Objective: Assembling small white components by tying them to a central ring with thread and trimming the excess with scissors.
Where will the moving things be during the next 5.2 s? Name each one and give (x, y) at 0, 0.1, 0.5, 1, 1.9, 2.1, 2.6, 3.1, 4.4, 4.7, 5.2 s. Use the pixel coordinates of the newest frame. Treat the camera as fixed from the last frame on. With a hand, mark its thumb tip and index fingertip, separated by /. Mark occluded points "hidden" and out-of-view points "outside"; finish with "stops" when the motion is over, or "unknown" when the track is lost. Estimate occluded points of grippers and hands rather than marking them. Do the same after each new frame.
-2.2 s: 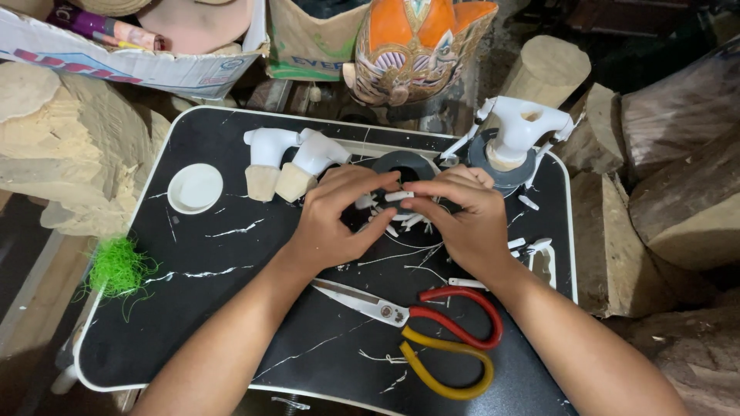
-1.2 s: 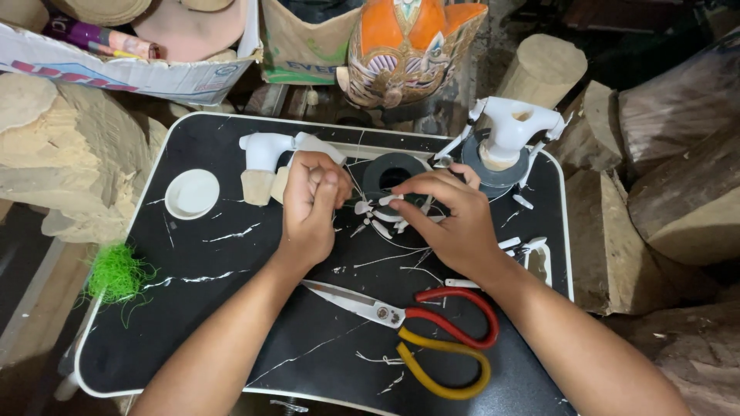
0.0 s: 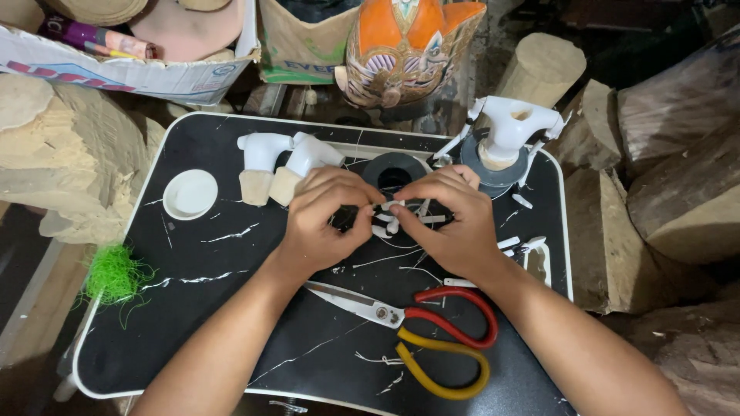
small white puppet arm pieces on thread: (390, 210) (390, 209) (391, 207) (394, 205) (396, 203) (395, 204) (385, 215) (386, 214) (387, 227) stops
left hand: (373, 199)/(371, 212) (370, 196)/(366, 207) (354, 187)/(354, 201) (347, 181)/(349, 193) (389, 196)/(390, 196) (382, 192)/(383, 189) (388, 208)/(387, 181) (388, 209)/(383, 189) (392, 206)/(390, 203) stops
right hand: (393, 203)/(395, 200) (397, 200)/(399, 196) (396, 196)/(399, 191) (398, 198)/(400, 191) (401, 197)/(400, 190) (399, 198)/(400, 193) (388, 214)/(387, 208) (389, 216)/(385, 207) (486, 148)/(495, 138) (492, 149)/(503, 145) (491, 161)/(502, 165)

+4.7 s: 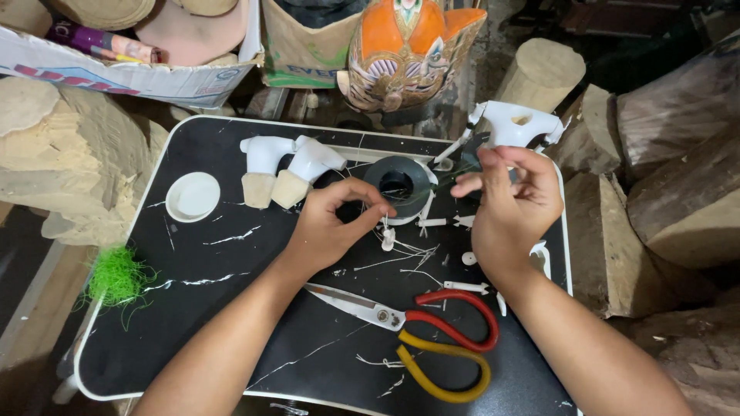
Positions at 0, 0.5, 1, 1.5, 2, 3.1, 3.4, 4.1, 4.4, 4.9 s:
left hand: (390, 210)/(388, 205) (390, 209)/(388, 206) (388, 208)/(384, 201) (388, 207)/(387, 202) (389, 209)/(386, 203) (374, 193)/(377, 195) (369, 189)/(371, 189) (394, 212)/(394, 186) (392, 218)/(389, 210) (390, 207)/(386, 207)
right hand: (493, 153)/(504, 150) (492, 165)/(503, 169) (426, 177)/(435, 161) (413, 180)/(415, 170) (408, 200)/(403, 189) (398, 216)/(403, 204) (398, 213)/(402, 205) (396, 216)/(397, 206) (387, 228)/(391, 217) (387, 218)/(391, 211)

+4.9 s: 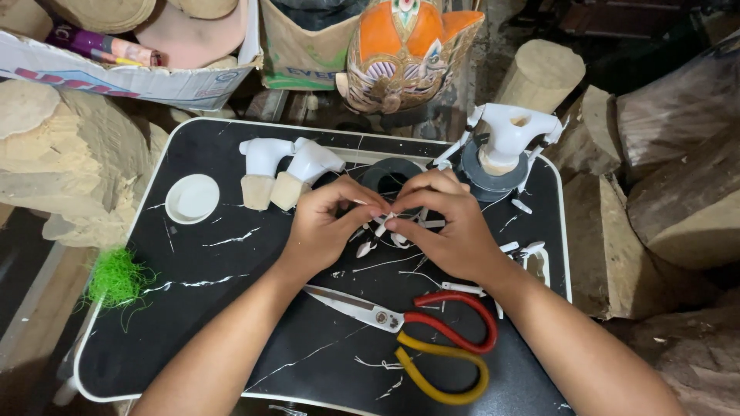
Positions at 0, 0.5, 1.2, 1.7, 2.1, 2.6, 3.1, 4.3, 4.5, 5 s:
small white puppet arm pieces on thread: (379, 228) (375, 230) (390, 227) (385, 225) (382, 225) (386, 223) (387, 222) (392, 225) stops
left hand: (389, 209)/(385, 208) (394, 218)/(385, 194) (406, 232)/(398, 204) (379, 202)/(396, 211) (390, 209)/(396, 211) (385, 203)/(389, 199) (389, 202)/(393, 200) (392, 208)/(394, 205) (392, 209)/(390, 209) (392, 203)/(392, 200)
right hand: (386, 219)/(390, 212) (387, 224)/(387, 197) (400, 213)/(400, 205) (393, 216)/(389, 217) (388, 221)/(388, 234) (392, 218)/(389, 223) (399, 203)/(394, 206) (401, 205)/(396, 201) stops

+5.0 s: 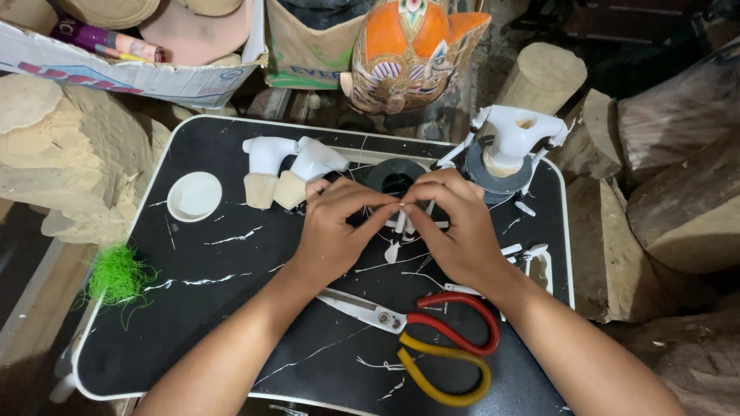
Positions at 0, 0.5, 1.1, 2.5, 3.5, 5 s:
left hand: (396, 203)/(397, 200) (395, 203)/(399, 200) (391, 201)/(398, 201) (406, 217)/(403, 195) (408, 217)/(405, 204) (401, 211)/(399, 197)
right hand: (407, 203)/(404, 202) (406, 204)/(403, 201) (403, 205)/(398, 205) (406, 205)/(406, 204) (406, 203)/(405, 203) (399, 218)/(400, 214)

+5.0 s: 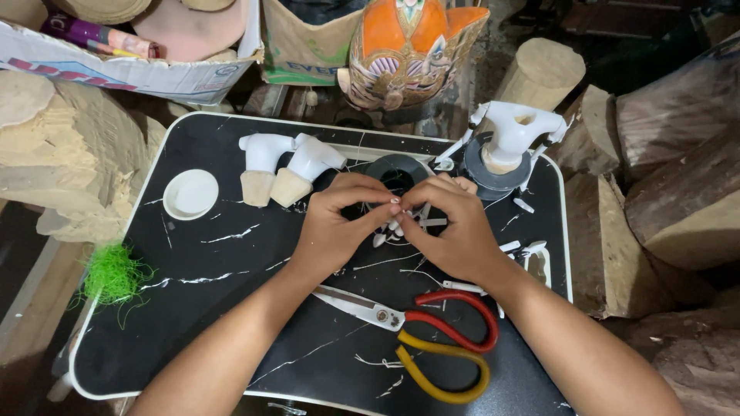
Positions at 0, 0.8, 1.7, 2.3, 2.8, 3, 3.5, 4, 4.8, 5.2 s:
small white puppet arm pieces on thread: (392, 225) (393, 224) (394, 224) (393, 226) (387, 216) (388, 211) (389, 211) (386, 214) (357, 214) (342, 213)
left hand: (398, 208)/(397, 195) (397, 208)/(398, 197) (388, 200)/(392, 193) (391, 205)/(395, 185) (406, 225)/(402, 196) (402, 220)/(402, 193) (403, 216)/(401, 196) (397, 213)/(405, 200) (393, 207)/(394, 198) (382, 200)/(378, 202)
right hand: (397, 216)/(398, 211) (401, 215)/(400, 211) (402, 211)/(400, 209) (399, 214)/(401, 209) (400, 217)/(401, 208) (401, 214)/(401, 202) (403, 213)/(409, 199) (404, 214)/(410, 204) (402, 208)/(404, 200) (408, 202)/(401, 198)

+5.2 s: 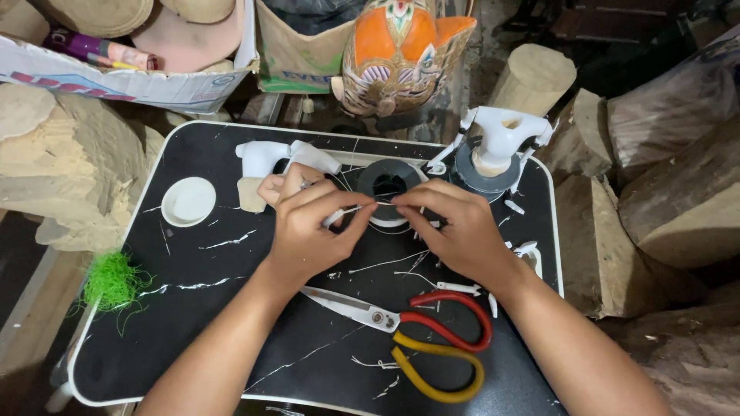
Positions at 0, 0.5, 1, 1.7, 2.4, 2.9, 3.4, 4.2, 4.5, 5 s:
scissors with red and yellow handles: (404, 327) (403, 326) (412, 327) (432, 299) (455, 243) (453, 232) (450, 229) stops
small white puppet arm pieces on thread: (335, 216) (342, 215) (336, 210) (313, 193) (302, 184) (300, 186) stops
left hand: (374, 203)/(370, 205) (380, 201)/(374, 205) (371, 202)/(369, 204) (347, 188)/(348, 189) (333, 180)/(330, 178) (337, 182)/(332, 180) (338, 183)/(336, 181) stops
right hand: (400, 205)/(393, 201) (398, 335)/(404, 290) (452, 350)/(415, 309) (456, 348)/(423, 295) (466, 239)/(470, 287) (462, 216)/(462, 280) (452, 208)/(463, 273) (468, 198)/(453, 270) (474, 192)/(455, 267) (478, 184)/(453, 266)

